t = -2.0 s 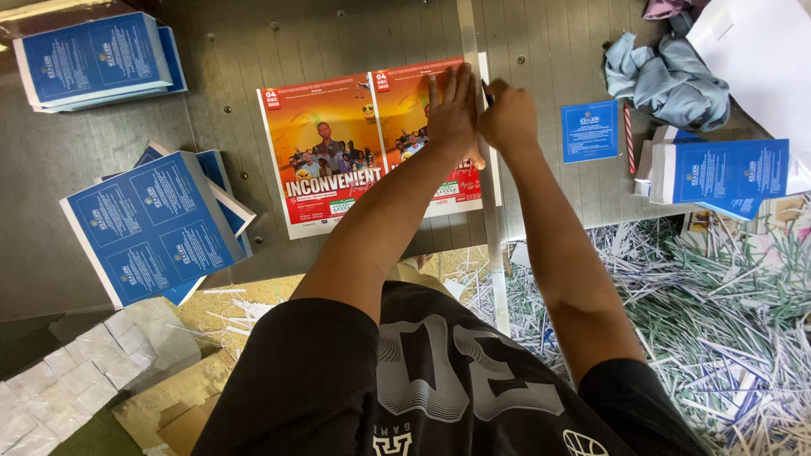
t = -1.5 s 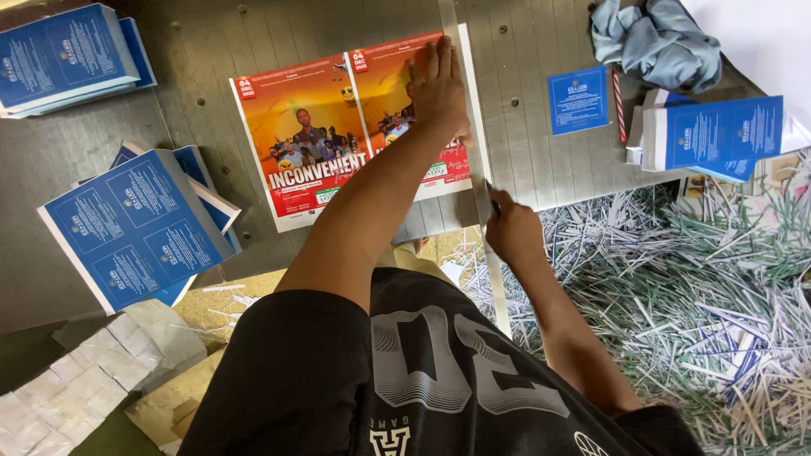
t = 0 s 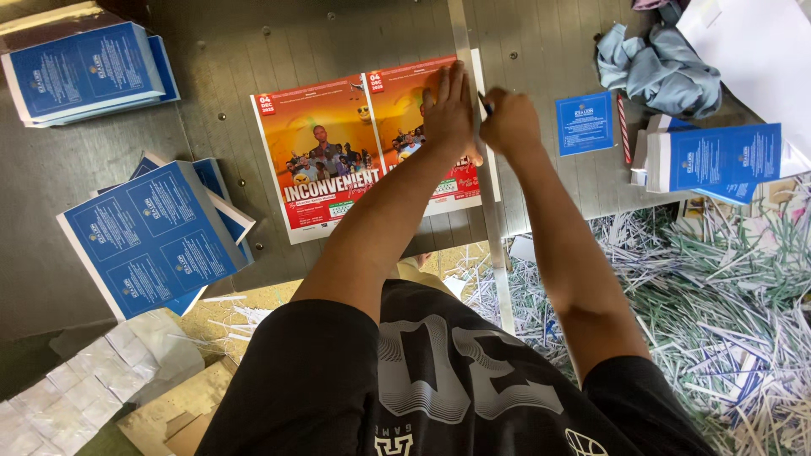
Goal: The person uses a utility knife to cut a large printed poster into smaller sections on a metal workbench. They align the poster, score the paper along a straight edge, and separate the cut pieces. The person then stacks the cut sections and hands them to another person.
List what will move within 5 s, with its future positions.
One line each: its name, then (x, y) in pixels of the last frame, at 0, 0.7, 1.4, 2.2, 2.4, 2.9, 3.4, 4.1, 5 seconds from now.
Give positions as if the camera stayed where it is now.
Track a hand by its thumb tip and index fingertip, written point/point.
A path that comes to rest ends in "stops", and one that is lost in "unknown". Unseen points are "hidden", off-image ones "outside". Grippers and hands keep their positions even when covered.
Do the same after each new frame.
blue utility knife: (487, 105) (510, 230) (496, 228) (507, 222) (513, 215) (493, 258) (547, 266) (540, 297) (445, 260)
long steel ruler: (483, 165) (483, 165) (483, 165) (483, 165) (483, 165) (471, 179) (536, 192) (533, 202) (419, 180)
red and orange poster stack: (319, 157) (319, 157) (319, 157) (319, 157) (319, 157) (319, 157) (313, 159) (369, 142) (355, 142)
red and orange poster stack: (427, 137) (427, 137) (427, 137) (427, 137) (427, 137) (427, 137) (422, 134) (471, 121) (474, 126)
white paper trim strip: (488, 127) (488, 127) (488, 127) (522, 153) hidden hidden hidden hidden hidden
left hand: (478, 167)/(465, 70) (467, 92)/(459, 61) (466, 89)/(459, 58) (459, 119)/(461, 64) (459, 120)/(462, 64) (468, 169)/(448, 78) (361, 161)/(338, 98) (414, 143)/(397, 78) (397, 112)/(395, 69)
right hand: (497, 121)/(484, 102) (521, 244)/(508, 221) (502, 236)/(504, 198) (514, 226)/(517, 231) (526, 231)/(522, 227) (476, 265)/(496, 262) (536, 256)/(542, 273) (525, 283)/(547, 286) (436, 254)/(442, 252)

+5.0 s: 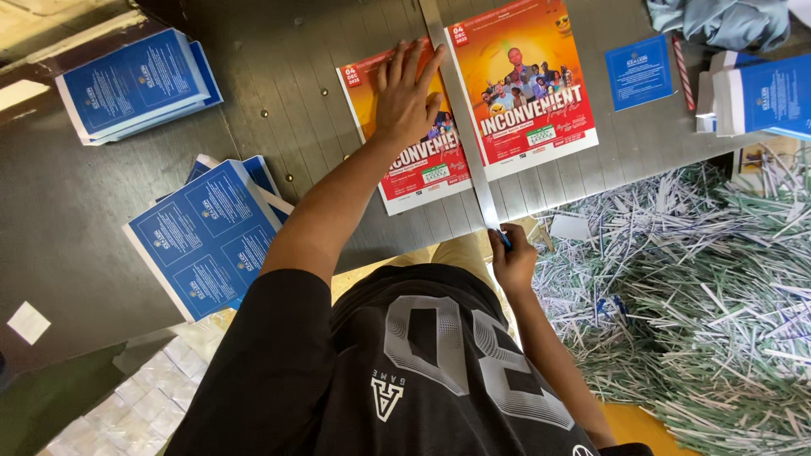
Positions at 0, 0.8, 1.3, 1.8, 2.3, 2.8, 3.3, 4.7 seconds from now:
blue utility knife: (504, 239) (519, 225) (518, 223) (518, 224) (518, 224) (519, 223) (519, 223) (453, 41)
long steel ruler: (474, 158) (477, 156) (481, 156) (483, 159) (484, 159) (484, 157) (484, 157) (467, 137)
left hand: (442, 92)/(441, 47) (464, 110)/(442, 52) (465, 107)/(442, 50) (464, 119)/(441, 52) (462, 119)/(441, 51) (462, 119)/(441, 51) (463, 119)/(441, 51) (466, 132)/(443, 43)
right hand: (494, 234)/(500, 231) (495, 225)/(496, 234) (496, 223)/(498, 233) (496, 223)/(497, 236) (495, 223)/(497, 236) (496, 223)/(497, 237) (496, 222)/(496, 237) (458, 50)/(451, 45)

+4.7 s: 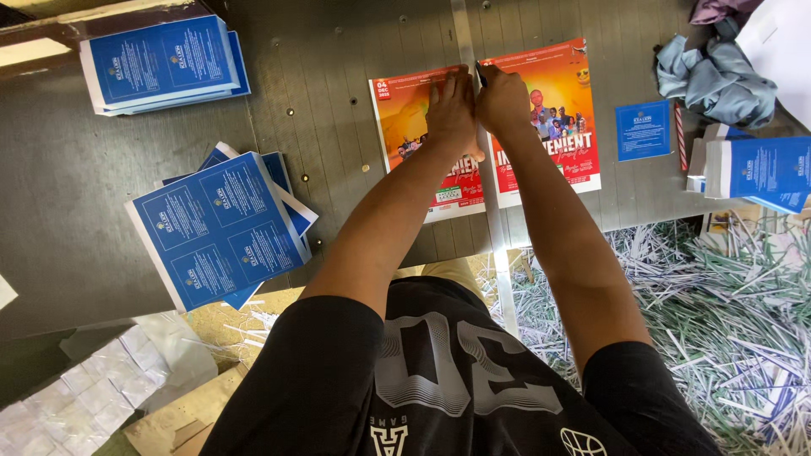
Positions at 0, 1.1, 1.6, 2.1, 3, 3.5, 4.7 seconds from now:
blue utility knife: (482, 75) (504, 206) (523, 190) (482, 64) (501, 182) (534, 227) (504, 278)
left hand: (480, 161)/(471, 75) (482, 158)/(473, 74) (481, 162)/(469, 74) (480, 160)/(468, 74) (482, 158)/(470, 72) (483, 159)/(471, 71) (444, 129)/(404, 82)
right hand: (485, 84)/(478, 78) (511, 219)/(502, 198) (526, 196)/(519, 179) (491, 76)/(484, 68) (505, 192)/(499, 178) (534, 231)/(534, 223) (503, 263)/(506, 280)

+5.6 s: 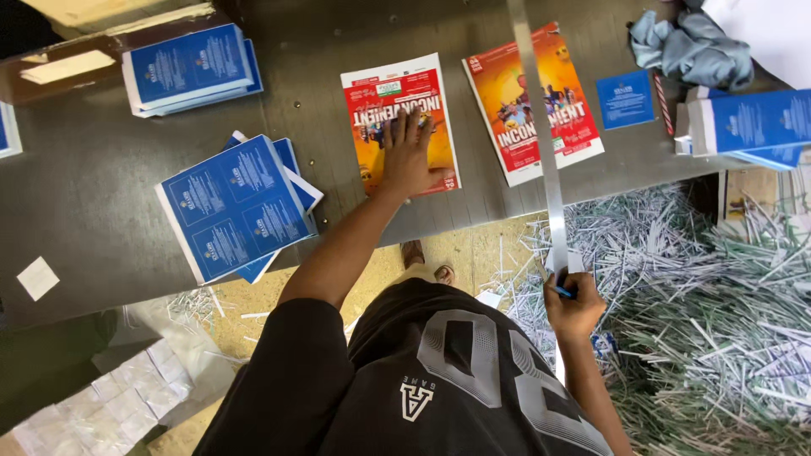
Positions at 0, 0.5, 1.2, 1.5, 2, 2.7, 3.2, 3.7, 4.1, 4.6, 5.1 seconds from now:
blue utility knife: (561, 291) (541, 299) (487, 251) (481, 247) (485, 230) (488, 220) stops
long steel ruler: (546, 152) (523, 151) (462, 148) (459, 154) (454, 153) (458, 162) stops
left hand: (451, 176)/(431, 120) (446, 129)/(437, 74) (445, 112)/(427, 66) (432, 105)/(436, 71) (449, 116)/(435, 69) (453, 121)/(437, 64) (454, 123)/(439, 65) stops
right hand: (556, 278)/(566, 290) (532, 283)/(549, 268) (476, 241)/(486, 233) (472, 240)/(484, 234) (469, 229)/(475, 241) (471, 221)/(485, 241) (473, 221)/(489, 242) stops

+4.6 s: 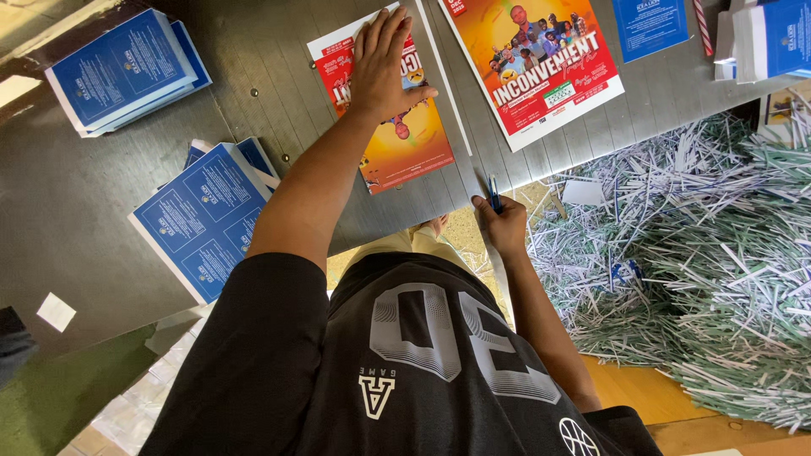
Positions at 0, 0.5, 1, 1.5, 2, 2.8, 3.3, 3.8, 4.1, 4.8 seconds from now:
blue utility knife: (494, 195) (494, 195) (495, 197) (495, 198) (475, 53) (422, 10) (422, 10) (446, 81) (471, 152) (448, 39)
left hand: (441, 91)/(409, 17) (440, 90)/(410, 17) (438, 92)/(413, 19) (442, 113)/(411, 16) stops
right hand: (475, 199)/(497, 220) (475, 199)/(497, 220) (475, 199)/(497, 221) (476, 198)/(497, 221) (479, 76)/(475, 74) (432, 19)/(422, 10) (431, 23)/(427, 16) (456, 97)/(448, 77) (481, 165)/(470, 147) (458, 53)/(448, 33)

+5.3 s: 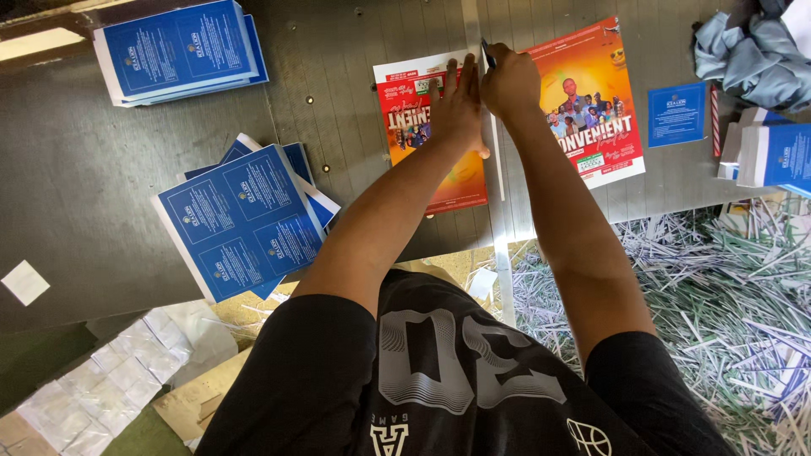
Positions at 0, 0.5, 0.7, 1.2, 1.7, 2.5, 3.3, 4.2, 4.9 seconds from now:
blue utility knife: (489, 56) (496, 101) (499, 138) (509, 215) (523, 190) (490, 69) (515, 234) (514, 222) (555, 307)
long steel ruler: (490, 158) (490, 158) (490, 158) (490, 158) (490, 158) (490, 158) (490, 158) (490, 158) (546, 145)
red and orange poster stack: (435, 133) (435, 133) (435, 133) (435, 133) (435, 133) (435, 133) (435, 133) (435, 133) (378, 87)
left hand: (487, 158)/(478, 64) (486, 160)/(476, 64) (484, 155)/(476, 61) (485, 154)/(476, 61) (482, 158)/(473, 62) (485, 158)/(474, 66) (486, 155)/(476, 57) (488, 154)/(477, 58) (490, 79)/(462, 33)
right hand: (496, 71)/(489, 54) (502, 114)/(492, 96) (506, 148)/(498, 130) (516, 231)/(510, 210) (519, 187)/(515, 179) (502, 85)/(489, 64) (529, 252)/(517, 232) (510, 234)/(521, 232) (550, 293)/(550, 311)

